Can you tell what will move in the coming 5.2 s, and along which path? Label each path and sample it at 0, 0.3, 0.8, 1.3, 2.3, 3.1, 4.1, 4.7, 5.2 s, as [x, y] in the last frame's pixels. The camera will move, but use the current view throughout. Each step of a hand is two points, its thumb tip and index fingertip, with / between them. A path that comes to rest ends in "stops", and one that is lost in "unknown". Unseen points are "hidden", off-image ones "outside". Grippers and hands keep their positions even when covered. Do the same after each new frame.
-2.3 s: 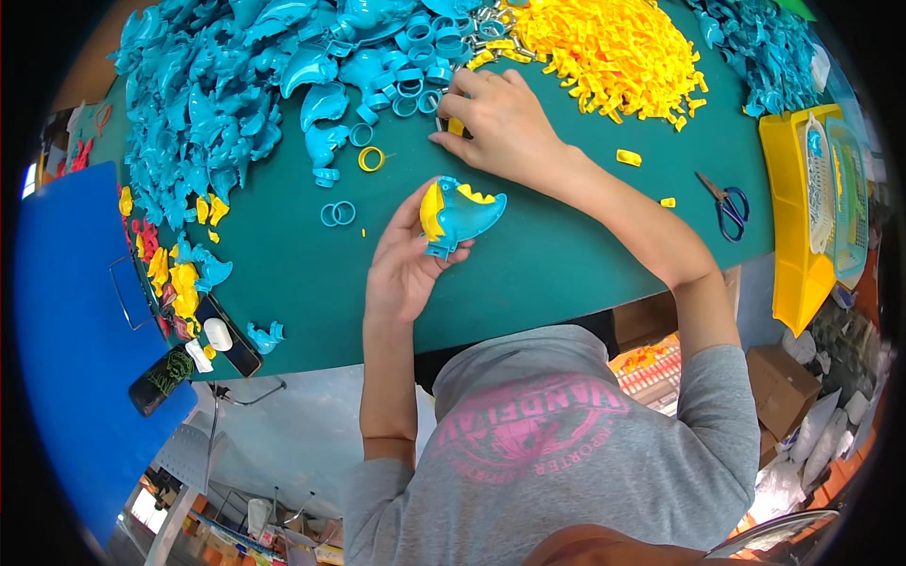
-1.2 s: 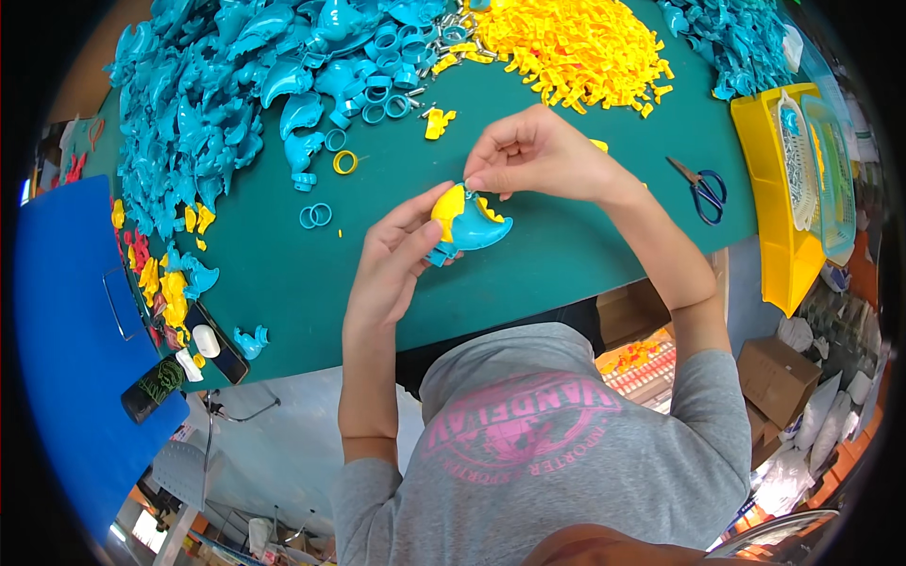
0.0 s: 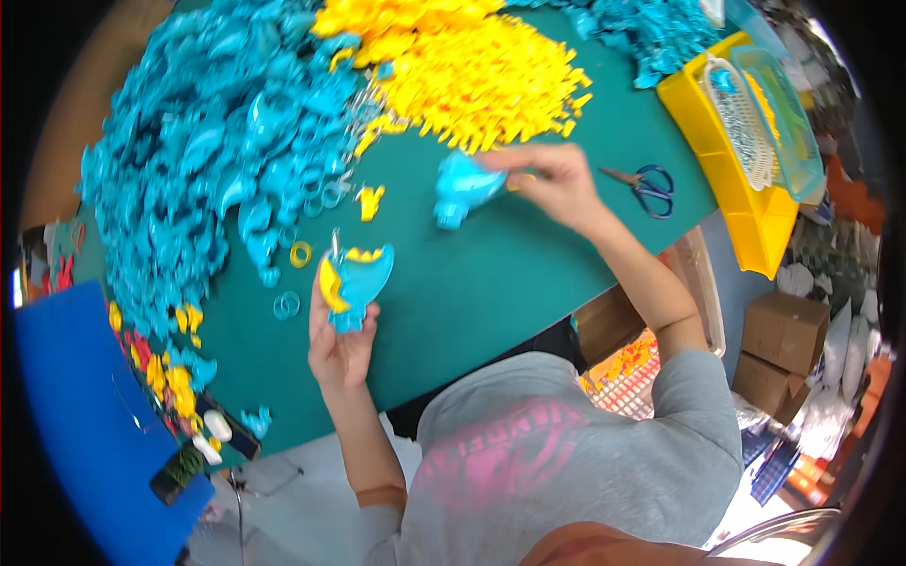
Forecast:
teal toy body half with yellow belly and spikes: [354, 283] [365, 297] [417, 297] [413, 306] [415, 296] [441, 253] [436, 275] [585, 310] hidden
small metal pin: [335, 243] [340, 262] [401, 252] [399, 256] [418, 291] [468, 226] hidden hidden hidden
teal toy shell half: [464, 187] [450, 240] [449, 299] [439, 305] hidden hidden hidden hidden hidden
left hand: [323, 322]/[325, 261] [369, 335]/[336, 279] [437, 341]/[383, 271] [431, 352]/[383, 272] [418, 303]/[402, 285] [430, 293]/[413, 280] [425, 293]/[384, 241] [237, 208]/[229, 203] [413, 284]/[391, 292]
right hand: [515, 168]/[500, 154] [460, 256]/[438, 221] [462, 350]/[425, 268] [457, 336]/[423, 284] [424, 323]/[393, 273] [445, 273]/[430, 224] [447, 294]/[422, 256] [586, 323]/[590, 305] [455, 151]/[459, 144]

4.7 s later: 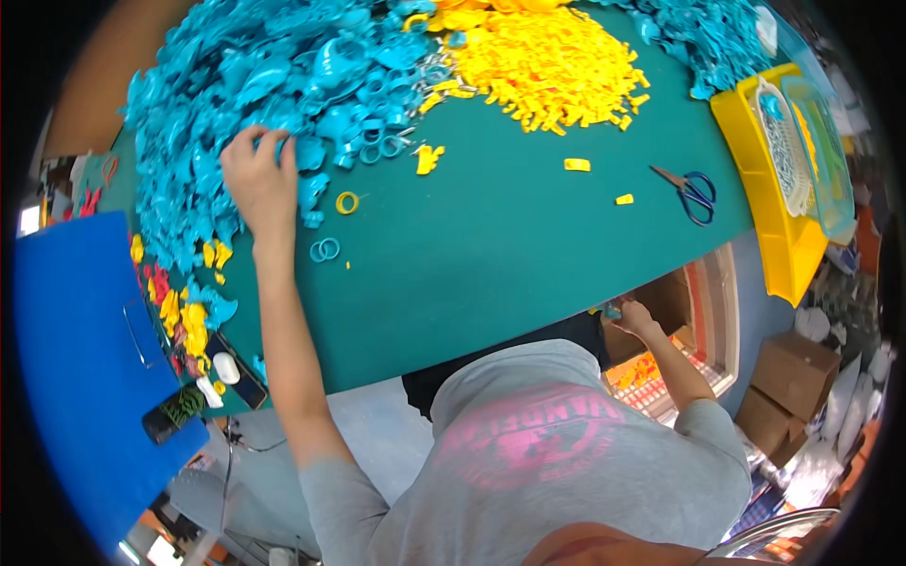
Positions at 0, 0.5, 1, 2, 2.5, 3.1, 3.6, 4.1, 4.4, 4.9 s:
teal toy body half: hidden [457, 252] [466, 265] [475, 252] [479, 257] [478, 257] [476, 258] [471, 244] [463, 251] [436, 244]
yellow spike strip: hidden hidden [507, 161] [471, 225] [486, 238] [498, 260] [497, 263] [492, 237] [483, 241] [447, 229]
curved yellow strip: hidden hidden [493, 138] [499, 162] stops
yellow belly piece: hidden hidden hidden hidden hidden [493, 199] [459, 238] [459, 231] [437, 238] [408, 235]
left hand: [293, 145]/[286, 139] [460, 246]/[438, 250] [451, 251]/[443, 244] [453, 242]/[448, 230] [470, 289]/[447, 270] [443, 258]/[439, 252] [440, 245]/[437, 242] [438, 253]/[431, 248] [428, 248]/[429, 211] [403, 249]/[411, 216]
right hand: [610, 323]/[617, 307] [521, 124]/[526, 119] [519, 161]/[518, 156] [495, 235]/[489, 229] outside [506, 196]/[487, 188] [477, 232]/[467, 225] [472, 233]/[459, 218] [462, 220]/[448, 209] [428, 157]/[418, 146]

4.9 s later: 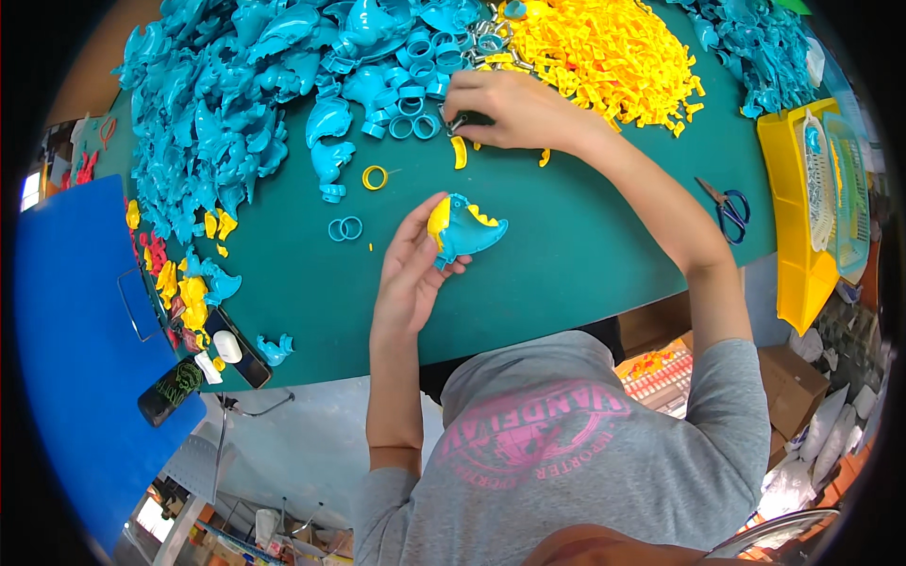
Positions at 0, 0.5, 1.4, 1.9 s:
teal toy body half: [469, 232] [494, 248] [481, 219] [459, 236]
yellow spike strip: [483, 216] [512, 234] [496, 196] [473, 208]
yellow belly piece: [439, 219] [466, 228] [453, 210] [426, 227]
small metal pin: hidden [500, 204] [474, 172] [448, 186]
left hand: [434, 236]/[441, 197] [459, 247]/[469, 211] [442, 222]/[450, 177] [406, 264]/[417, 195]
right hand: [466, 134]/[455, 120] [509, 213]/[496, 201] [750, 60]/[756, 58] [610, 182]/[608, 181]

